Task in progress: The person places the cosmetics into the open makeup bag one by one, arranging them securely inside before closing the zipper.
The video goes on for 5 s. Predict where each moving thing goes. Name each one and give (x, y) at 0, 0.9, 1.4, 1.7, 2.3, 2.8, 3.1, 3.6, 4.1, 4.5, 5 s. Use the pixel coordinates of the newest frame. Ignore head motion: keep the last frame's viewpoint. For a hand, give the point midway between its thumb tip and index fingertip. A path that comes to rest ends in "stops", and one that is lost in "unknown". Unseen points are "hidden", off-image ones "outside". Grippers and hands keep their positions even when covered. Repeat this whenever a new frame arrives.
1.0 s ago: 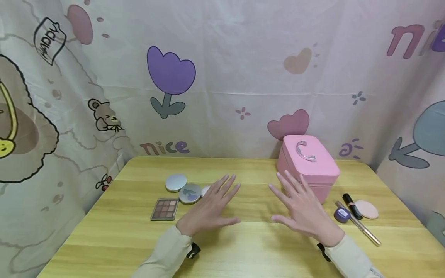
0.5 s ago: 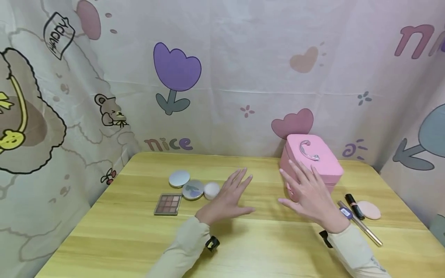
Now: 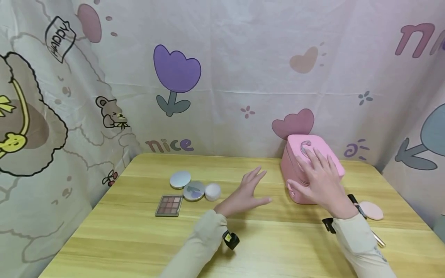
pink makeup case: (311, 167) (311, 167) (309, 169) (310, 169) (310, 169) (307, 171) (301, 173) (292, 174) (279, 177) (272, 180) (262, 185)
left hand: (266, 186) (291, 181) (293, 179) (298, 177) (298, 178) (293, 179) (286, 180) (272, 179) (259, 182) (250, 186) (239, 194)
right hand: (290, 170) (319, 151) (333, 152) (331, 155) unknown

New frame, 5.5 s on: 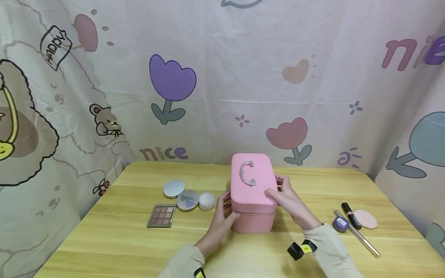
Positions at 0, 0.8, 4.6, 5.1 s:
pink makeup case: (253, 192) (253, 193) (264, 195) (264, 194)
left hand: (230, 205) (231, 207) (229, 204) (201, 195)
right hand: (267, 185) (234, 197) (317, 181) (316, 181)

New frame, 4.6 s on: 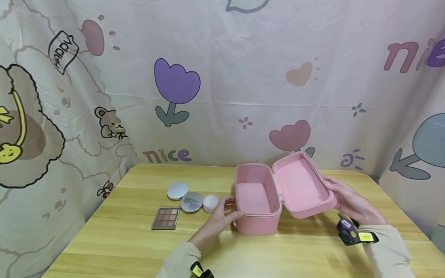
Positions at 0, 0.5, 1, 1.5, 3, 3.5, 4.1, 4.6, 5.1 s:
square eyeshadow palette: (166, 219) (166, 219) (166, 219) (166, 219) (167, 218) (164, 217) (163, 210) (166, 205) (171, 202)
left hand: (233, 206) (206, 197) (171, 200) (156, 208) (159, 219) (157, 218) (156, 209) (159, 203) (166, 200)

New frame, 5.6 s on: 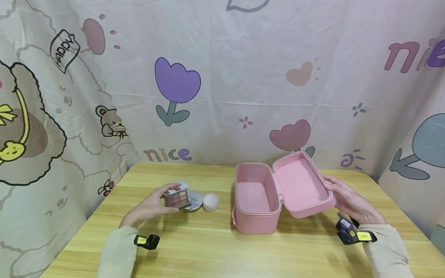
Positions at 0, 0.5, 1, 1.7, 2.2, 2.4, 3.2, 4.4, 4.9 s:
square eyeshadow palette: (177, 200) (193, 199) (200, 197) (212, 199) (221, 199) (224, 199) (233, 197) (255, 193) (258, 196)
left hand: (174, 198) (189, 199) (197, 198) (209, 200) (219, 200) (222, 200) (232, 198) (254, 195) (258, 197)

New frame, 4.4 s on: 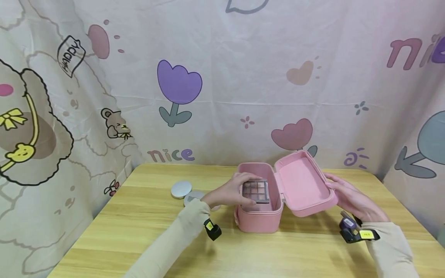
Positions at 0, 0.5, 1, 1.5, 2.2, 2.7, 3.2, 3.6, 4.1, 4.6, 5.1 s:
square eyeshadow palette: (255, 192) (258, 195) (259, 197) (258, 198) (256, 207) stops
left hand: (255, 194) (259, 196) (259, 199) (258, 199) (259, 199) (256, 201) (253, 198) (245, 190) (237, 187) (217, 174) (197, 167)

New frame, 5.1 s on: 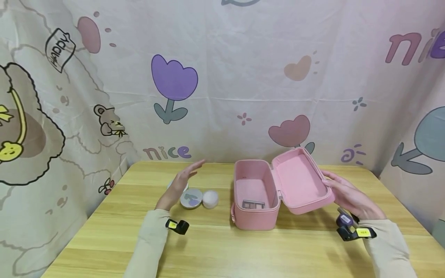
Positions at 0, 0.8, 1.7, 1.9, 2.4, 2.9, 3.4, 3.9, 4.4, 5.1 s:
round compact with iridescent lid: (191, 198) (191, 198) (191, 198) (191, 198) (191, 198) (191, 198) (191, 199) (192, 199) (191, 195) (191, 188)
left hand: (193, 165) (186, 174) (178, 177) (176, 176) (181, 180) (188, 188) (189, 199) (188, 199) (188, 194) (191, 188)

